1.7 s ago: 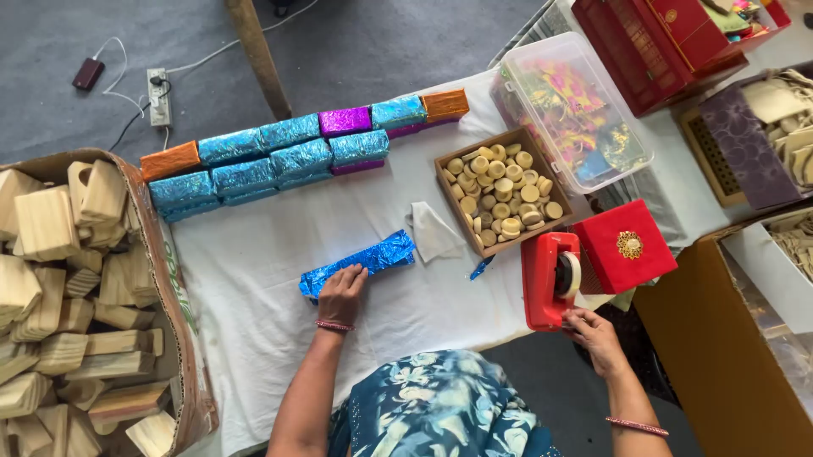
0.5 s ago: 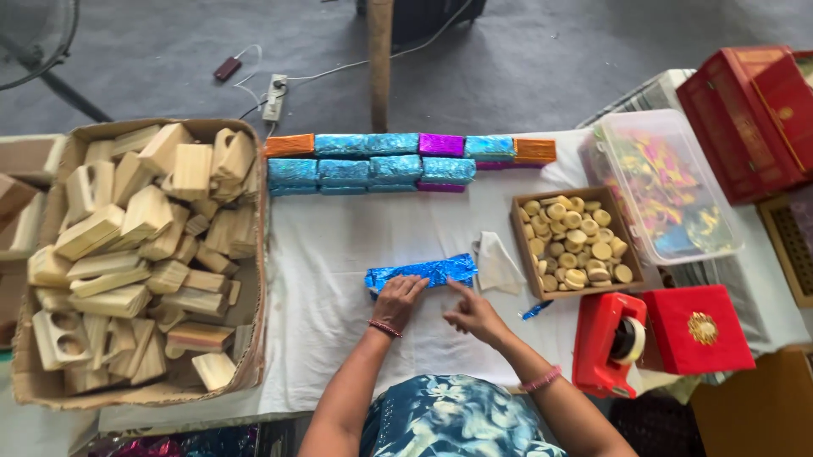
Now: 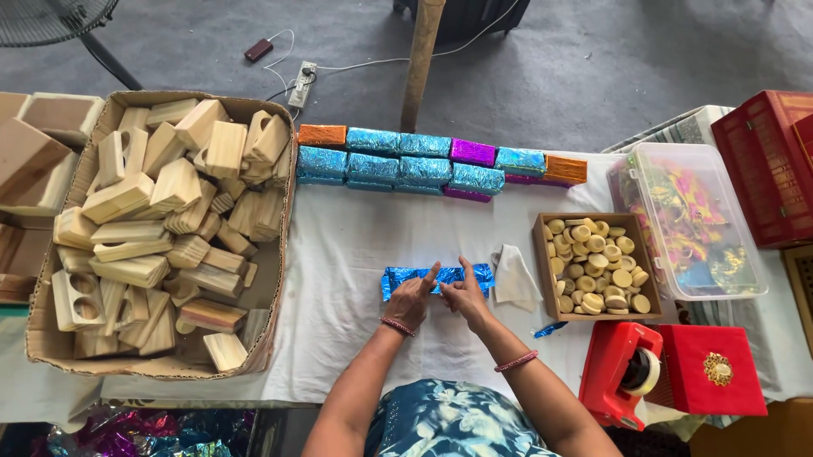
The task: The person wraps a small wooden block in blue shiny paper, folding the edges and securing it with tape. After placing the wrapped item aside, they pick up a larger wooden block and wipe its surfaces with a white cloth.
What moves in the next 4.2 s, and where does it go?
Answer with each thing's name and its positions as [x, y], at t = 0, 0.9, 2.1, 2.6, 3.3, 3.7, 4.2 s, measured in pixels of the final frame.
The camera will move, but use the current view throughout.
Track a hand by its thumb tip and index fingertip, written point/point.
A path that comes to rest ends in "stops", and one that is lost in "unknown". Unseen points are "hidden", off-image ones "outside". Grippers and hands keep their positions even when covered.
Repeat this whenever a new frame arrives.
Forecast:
left hand: [427, 289]/[435, 262] [427, 288]/[439, 264] [436, 295]/[435, 282] stops
right hand: [442, 285]/[461, 258] [443, 290]/[457, 279] [452, 282]/[459, 275] [449, 279]/[453, 273] [448, 282]/[452, 277] [450, 289]/[445, 286] [445, 302]/[439, 285]

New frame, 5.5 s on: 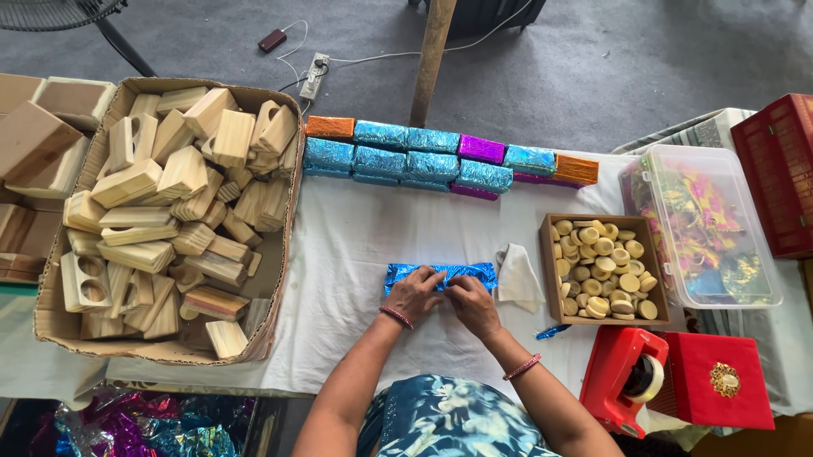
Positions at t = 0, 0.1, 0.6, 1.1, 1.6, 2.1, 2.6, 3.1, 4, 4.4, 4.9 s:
block wrapped in shiny blue paper: [441, 277] [441, 277] [441, 274] [439, 273] [439, 272] [425, 263] [435, 278] stops
left hand: [439, 298]/[444, 273] [431, 291]/[446, 278] [432, 288]/[446, 279] [437, 285]/[444, 278] [447, 287]/[438, 278] [433, 308]/[423, 299] [439, 287]/[425, 255] [438, 290]/[436, 266] [427, 271]/[428, 262] [431, 275]/[419, 265] [432, 279]/[429, 275]
right hand: [450, 296]/[447, 290] [448, 297]/[448, 293] [450, 299]/[446, 289] [453, 315]/[448, 308] [448, 288]/[454, 265] [442, 294]/[448, 261] [442, 295]/[457, 257] [455, 294]/[470, 246] [448, 273]/[446, 264] stops

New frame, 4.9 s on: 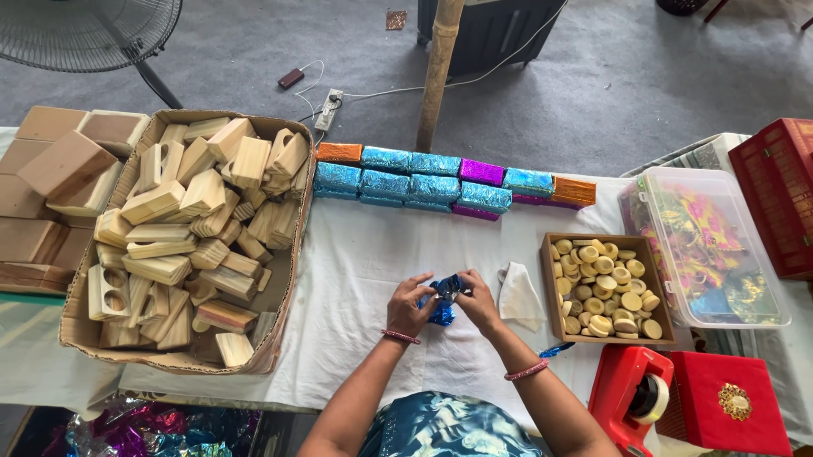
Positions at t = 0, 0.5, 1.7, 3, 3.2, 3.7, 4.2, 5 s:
block wrapped in shiny blue paper: [443, 298] [442, 303] [441, 301] [441, 309] [444, 309] [444, 306] [450, 328] [443, 334]
left hand: [437, 297]/[433, 292] [431, 303]/[432, 296] [431, 300]/[434, 272] [428, 307]/[441, 293] [428, 307]/[442, 294] [433, 304]/[443, 294] [442, 298]/[437, 291] [439, 293]/[432, 294]
right hand: [450, 293]/[450, 283] [454, 304]/[443, 289] [448, 306]/[440, 280] [455, 309]/[443, 290] [460, 306]/[449, 296] [460, 306]/[450, 297] [458, 299]/[457, 291] [449, 295]/[456, 292]

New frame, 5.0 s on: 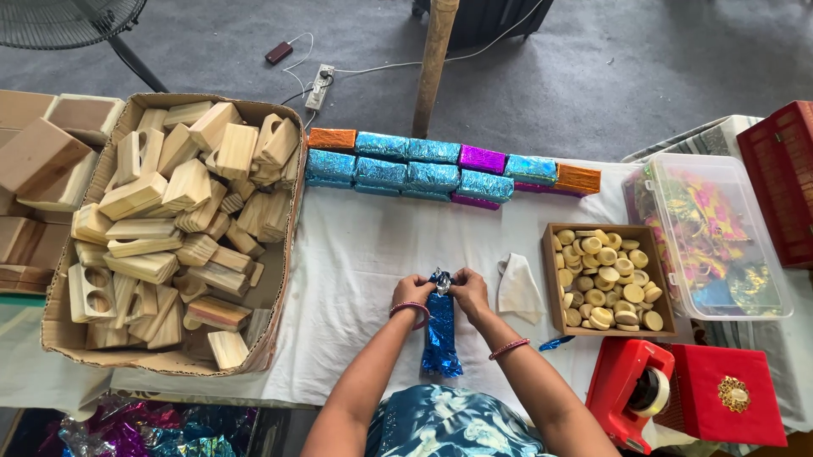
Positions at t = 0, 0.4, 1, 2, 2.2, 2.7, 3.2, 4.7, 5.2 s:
block wrapped in shiny blue paper: [440, 325] [441, 324] [442, 326] [442, 318] [441, 318] [442, 318] [442, 320] [440, 296] [437, 296]
left hand: [436, 284]/[429, 285] [433, 283]/[428, 282] [448, 311]/[439, 289] [434, 284]/[422, 269] [433, 282]/[423, 272] [433, 278]/[417, 273] [437, 281]/[435, 285] [425, 273]/[418, 243] [422, 278]/[435, 271]
right hand: [446, 286]/[453, 282] [441, 283]/[442, 280] [443, 284]/[441, 274] [453, 281]/[461, 265] [444, 284]/[457, 266] [448, 283]/[469, 268] [447, 282]/[451, 273] [435, 291]/[445, 262] [440, 282]/[442, 272]

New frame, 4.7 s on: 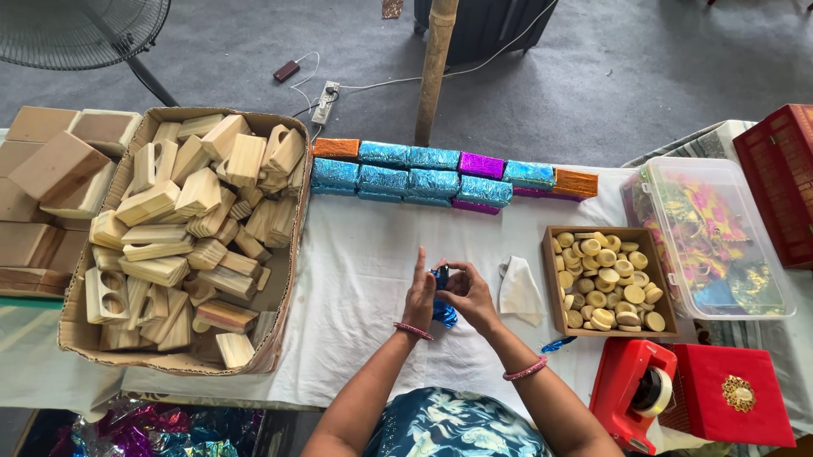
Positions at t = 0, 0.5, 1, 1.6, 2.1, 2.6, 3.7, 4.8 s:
left hand: [428, 275]/[420, 247] [424, 281]/[437, 275] [438, 290]/[437, 279] [437, 308]/[437, 285] [439, 307]/[451, 283] [443, 304]/[452, 290] [439, 304]/[445, 289] [443, 305]/[438, 266]
right hand: [438, 293]/[447, 266] [442, 285]/[444, 276] [451, 292]/[445, 273] [449, 289]/[452, 286] [454, 309]/[449, 302] [455, 313]/[457, 305] [442, 305]/[444, 291] [447, 296]/[446, 288]

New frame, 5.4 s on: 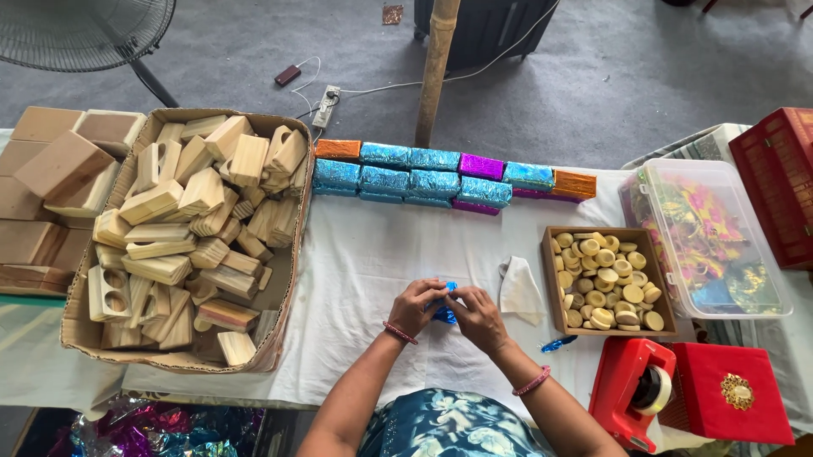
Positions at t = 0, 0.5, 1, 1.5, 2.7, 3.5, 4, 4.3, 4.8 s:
left hand: [440, 303]/[446, 291] [437, 296]/[437, 295] [444, 292]/[447, 291] [443, 292]/[444, 290] [443, 306]/[439, 275] [440, 306]/[439, 282] [439, 307]/[440, 299] [441, 307]/[437, 294] [441, 307]/[440, 301]
right hand: [456, 308]/[446, 295] [576, 343]/[581, 337] [648, 425]/[642, 423] [642, 449]/[637, 445] [448, 300]/[470, 275] [451, 295]/[463, 267] [463, 308]/[469, 286] [450, 296]/[455, 275] [455, 308]/[461, 292]

